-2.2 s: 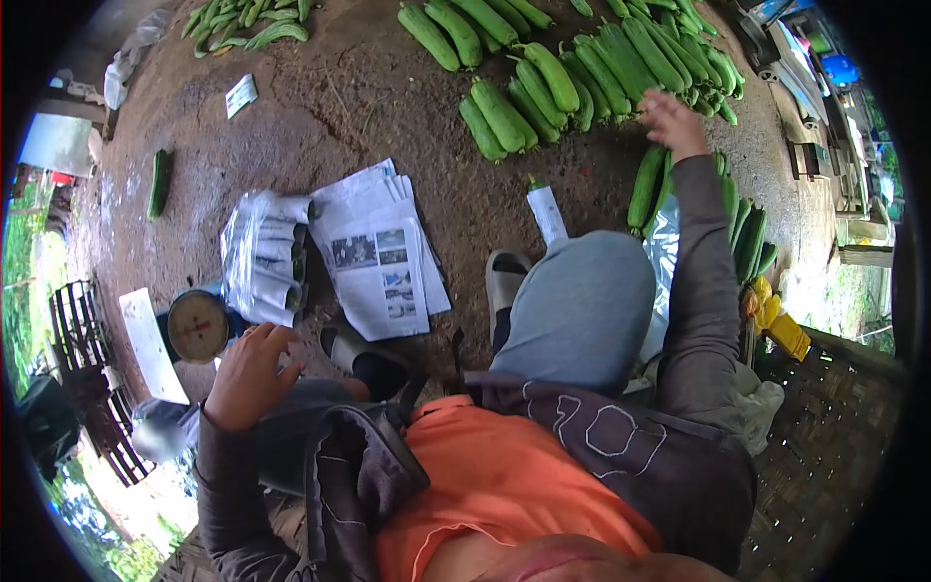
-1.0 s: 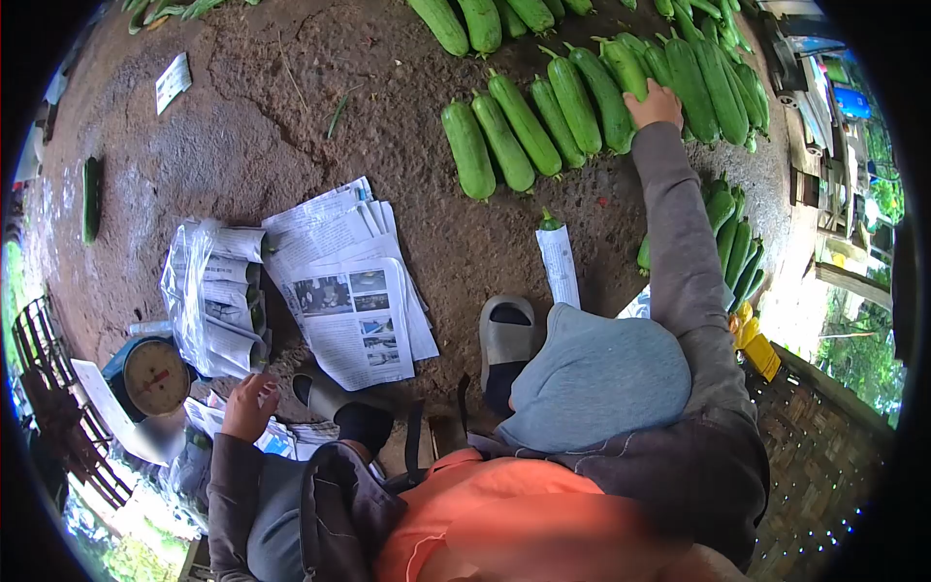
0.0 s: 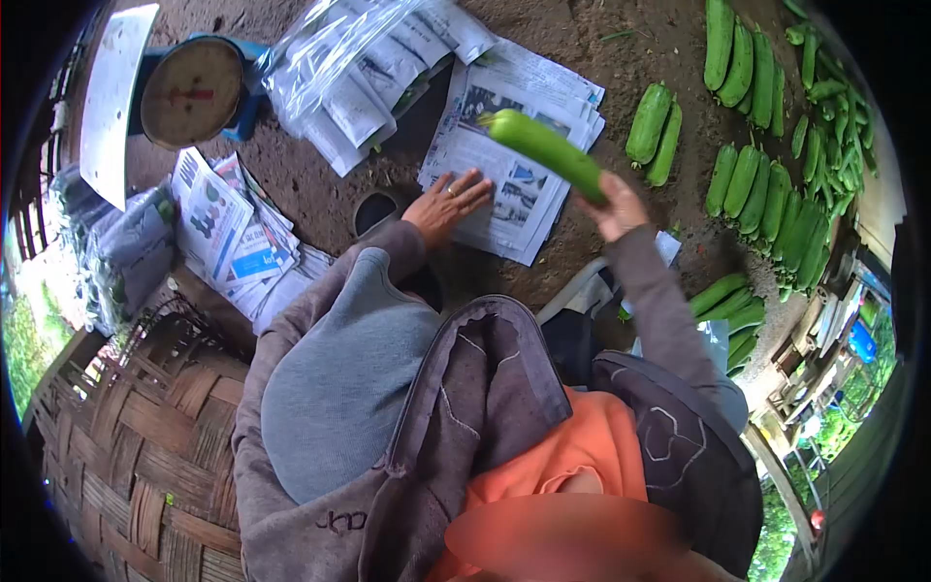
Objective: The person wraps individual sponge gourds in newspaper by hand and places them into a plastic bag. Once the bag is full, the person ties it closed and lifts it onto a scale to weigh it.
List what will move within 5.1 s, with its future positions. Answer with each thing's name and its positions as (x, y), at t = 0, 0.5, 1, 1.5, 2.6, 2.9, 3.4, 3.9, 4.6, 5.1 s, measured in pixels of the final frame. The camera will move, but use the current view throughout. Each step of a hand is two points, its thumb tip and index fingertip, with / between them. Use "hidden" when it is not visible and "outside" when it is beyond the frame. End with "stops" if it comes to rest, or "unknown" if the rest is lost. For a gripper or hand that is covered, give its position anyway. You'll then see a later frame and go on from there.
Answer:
green sponge gourd: (545, 150) (502, 167) (491, 189) (493, 186) (464, 152) (444, 107) (429, 102) (378, 45) hidden hidden
newspaper sheet: (502, 167) (502, 167) (497, 159) (500, 152) (464, 145) (436, 108) (420, 99) (378, 43) hidden hidden
clear plastic bag: (349, 65) (349, 65) (349, 65) (349, 65) (349, 65) (349, 65) (349, 65) (366, 31) (345, 64) (345, 64)
left hand: (452, 232)/(489, 194) (448, 228)/(464, 206) (446, 216)/(446, 210) (457, 197)/(454, 186) (451, 131)/(461, 123) (424, 83)/(413, 71) (399, 98)/(398, 73) (318, 62)/(326, 27) (445, 229)/(479, 198) (446, 235)/(483, 197)
right hand: (604, 173)/(595, 167) (543, 178)/(547, 176) (513, 234)/(518, 214) (525, 216)/(524, 213) (490, 133)/(504, 111) (437, 131)/(459, 89) (427, 108)/(437, 81) (353, 69)/(365, 38) (756, 170)/(768, 173) (730, 155)/(762, 163)

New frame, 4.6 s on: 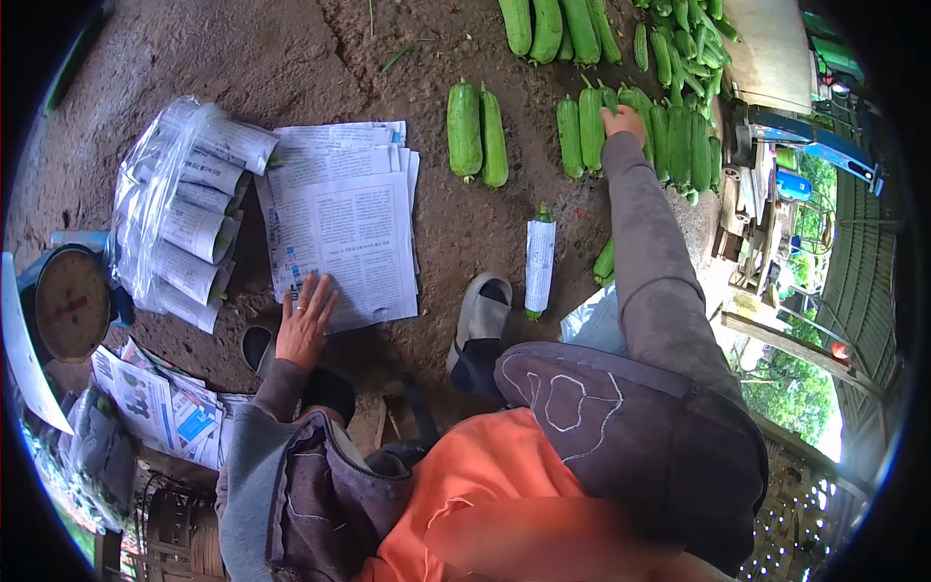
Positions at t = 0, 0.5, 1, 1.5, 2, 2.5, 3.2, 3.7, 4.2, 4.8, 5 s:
green sponge gourd: (592, 128) (571, 126) (364, 220) (350, 248) (346, 265) (348, 258) (349, 250) (343, 246) (307, 274) (259, 197) (200, 181)
newspaper sheet: (346, 250) (346, 250) (346, 250) (346, 250) (346, 250) (339, 253) (335, 258) (327, 256) (291, 280) (242, 208) (190, 188)
clear plastic bag: (167, 204) (167, 204) (167, 204) (167, 204) (167, 204) (167, 204) (167, 204) (167, 204) (167, 204) (186, 209) (174, 203)
left hand: (321, 335)/(334, 294) (324, 341)/(336, 292) (326, 330)/(332, 289) (318, 323)/(326, 293) (332, 333)/(334, 296) (326, 327)/(327, 296) (298, 263)/(293, 257) (305, 284)/(311, 291) (277, 267)/(281, 249) (163, 216)/(152, 184) (157, 208)/(155, 182)
right hand: (602, 112)/(617, 107) (563, 116)/(601, 105) (408, 219)/(393, 221) (403, 264)/(412, 247) (358, 279)/(340, 252) (383, 320)/(368, 304) (368, 297)/(354, 287) (348, 267)/(328, 236) (305, 267)/(316, 221) (248, 211)/(249, 179) (186, 206)/(194, 169)

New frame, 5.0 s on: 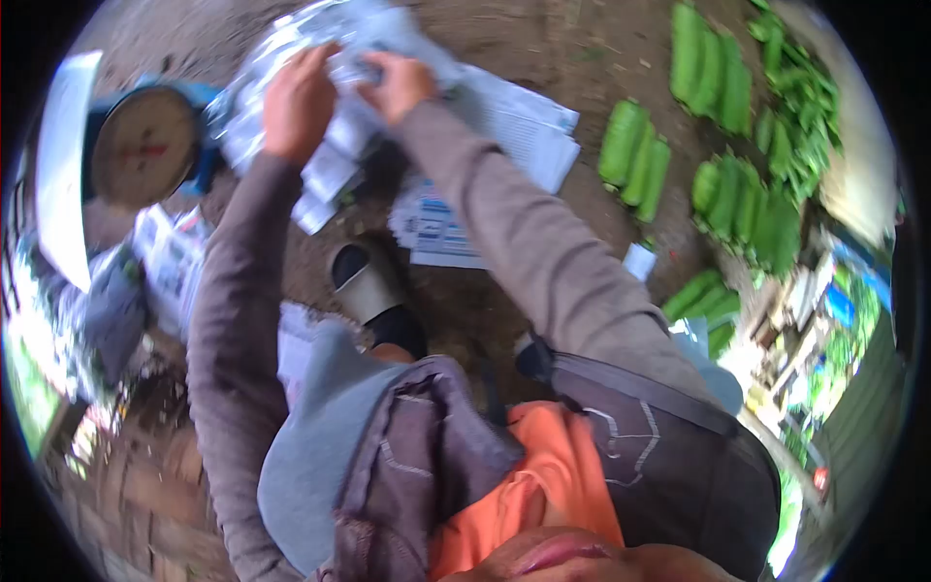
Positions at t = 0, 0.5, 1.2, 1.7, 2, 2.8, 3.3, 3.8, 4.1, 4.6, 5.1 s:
green sponge gourd: hidden hidden (723, 205) (685, 194) (482, 199) (467, 210) (475, 204) (469, 188) (476, 181) (453, 204) (485, 110)
newspaper sheet: (473, 189) (473, 189) (473, 189) (473, 189) (473, 189) (476, 186) (480, 182) (473, 180) (475, 180) (457, 214) (492, 117)
clear plastic bag: (313, 87) (307, 108) stops
left hand: (325, 76)/(336, 48) (431, 269)/(453, 245) (427, 278)/(451, 236) (432, 265)/(452, 234) (426, 261)/(444, 232) (432, 264)/(437, 243) (442, 229)/(438, 221) (439, 182)/(433, 169) (436, 210)/(443, 208) (465, 209)/(467, 182) (418, 93)/(403, 37)
right hand: (350, 91)/(370, 60) (720, 152)/(726, 143) (733, 193)/(745, 170) (719, 228)/(726, 210) (525, 233)/(537, 208) (509, 255)/(511, 252) (519, 234)/(523, 228) (476, 212)/(479, 187) (475, 207)/(477, 177) (468, 228)/(469, 193) (483, 143)/(497, 95)

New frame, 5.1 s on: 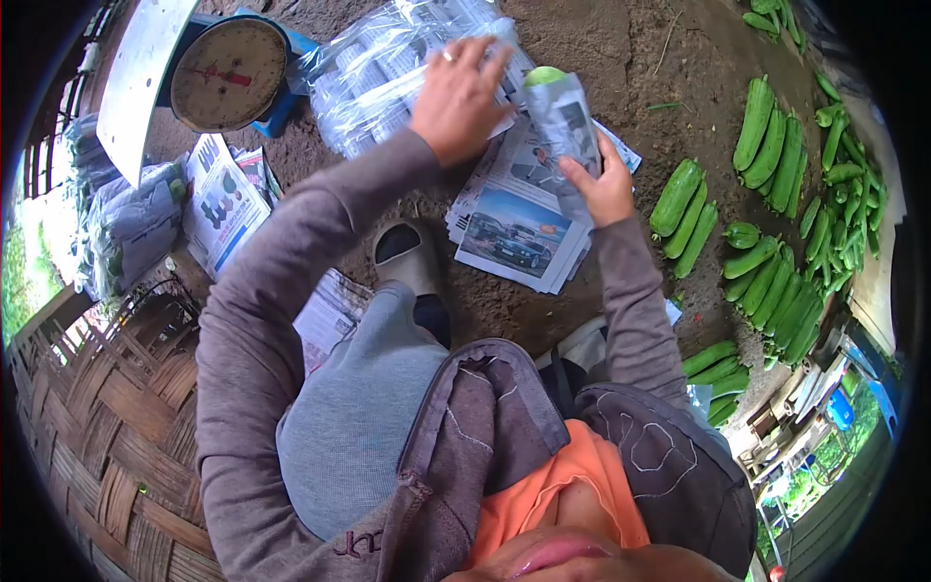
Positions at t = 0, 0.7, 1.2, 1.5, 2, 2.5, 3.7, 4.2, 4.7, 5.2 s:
green sponge gourd: (564, 134) (480, 46) hidden hidden hidden hidden hidden hidden hidden hidden
green sponge gourd: hidden hidden (788, 267) (786, 274) (780, 268) (778, 266) (522, 236) (524, 238) (526, 236) (531, 213)
newspaper sheet: (567, 143) (476, 47) hidden hidden hidden hidden hidden hidden hidden hidden
clear plastic bag: (400, 80) (404, 56) (398, 78) stops
left hand: (510, 101)/(511, 46) (485, 64)/(485, 37) (470, 269)/(500, 248) (469, 261)/(499, 243) (467, 263)/(497, 242) (476, 261)/(500, 239) (472, 270)/(480, 263) (473, 261)/(481, 256) (490, 246)/(493, 240) (484, 229)/(480, 212)
right hand: (557, 163)/(578, 123) (477, 58)/(501, 43) (773, 251)/(781, 251) (762, 282)/(769, 285) (775, 262)/(793, 247) (766, 263)/(786, 257) (569, 249)/(564, 248) (522, 291)/(527, 278) (534, 275)/(543, 271) (526, 234)/(531, 200)

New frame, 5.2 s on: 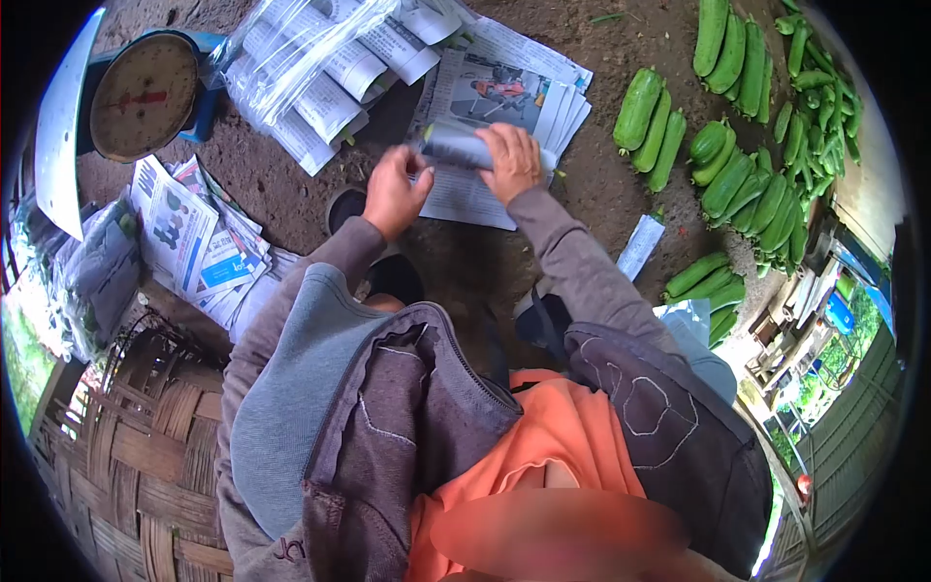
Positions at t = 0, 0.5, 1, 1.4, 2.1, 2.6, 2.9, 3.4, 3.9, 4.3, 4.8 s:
green sponge gourd: (483, 148) (442, 181) (417, 134) (342, 136) (288, 105) hidden hidden hidden hidden hidden hidden
green sponge gourd: hidden hidden hidden hidden hidden (747, 186) (723, 188) (724, 201) (488, 146) (482, 170) (498, 166)
newspaper sheet: (483, 143) (448, 167) (416, 134) (342, 136) (290, 104) hidden hidden hidden hidden hidden hidden
newspaper sheet: hidden (492, 124) (492, 124) (492, 124) (492, 124) (492, 124) (492, 124) (492, 124) (492, 124) (490, 139) (512, 132)
clear plastic bag: (313, 61) (313, 61) (313, 61) (312, 35) (303, 42) stops
left hand: (433, 174)/(425, 158) (444, 163)/(452, 146) (305, 116)/(276, 85) (249, 118)/(240, 111) (257, 142)/(246, 132) (388, 201)/(399, 180) (428, 237)/(454, 205) (433, 229)/(455, 194) (433, 215)/(453, 189) (435, 215)/(447, 196) (456, 191)/(459, 183)
right hand: (481, 171)/(478, 134) (464, 176)/(487, 136) (420, 158)/(425, 103) (337, 158)/(345, 111) (266, 127)/(277, 91) (700, 111)/(709, 99) (741, 166)/(733, 153) (752, 223)/(746, 189) (511, 174)/(527, 139) (499, 228)/(501, 216) (521, 207)/(528, 200)

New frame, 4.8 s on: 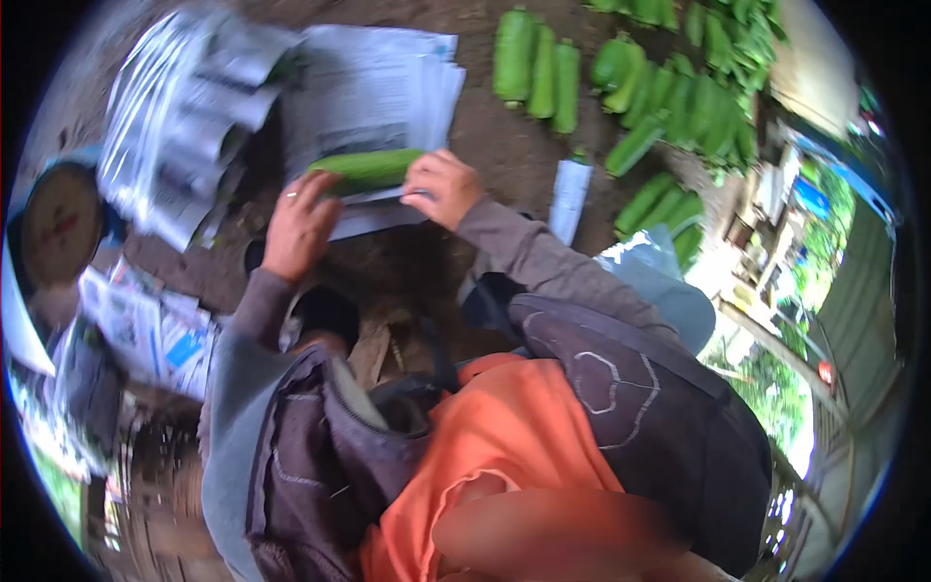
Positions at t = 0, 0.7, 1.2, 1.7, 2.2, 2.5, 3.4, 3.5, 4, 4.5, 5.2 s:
green sponge gourd: (370, 170) (344, 141) (289, 149) (196, 159) hidden hidden hidden hidden hidden hidden hidden
green sponge gourd: (634, 145) (634, 145) (634, 145) (634, 145) (634, 145) (633, 147) (349, 170) (342, 173) (349, 185) (347, 172) (318, 221)
newspaper sheet: (364, 134) (343, 132) (284, 155) (192, 162) hidden hidden hidden hidden hidden hidden hidden
newspaper sheet: hidden hidden (355, 133) (355, 133) (355, 133) (355, 133) (355, 133) (355, 133) (349, 142) (350, 144) (327, 211)
clear plastic bag: (175, 116) (175, 116) (175, 116) (157, 121) (165, 138) stops
left hand: (334, 211)/(334, 203) (322, 169)/(332, 162) (255, 140)/(244, 115) (134, 166)/(127, 157) (322, 260)/(325, 242) (342, 248)/(353, 197) (340, 242)/(348, 219) (337, 238)/(345, 216) (339, 234)/(338, 215) (325, 166)/(323, 160) (308, 206)/(317, 191)
right hand: (408, 202)/(412, 192) (363, 162)/(349, 119) (296, 179)/(301, 124) (164, 162)/(178, 132) (540, 93)/(529, 83) (629, 151)/(620, 143) (350, 189)/(331, 154) (356, 197)/(344, 166) (404, 208)/(404, 201) (364, 205)/(357, 193) (341, 209)/(339, 175)

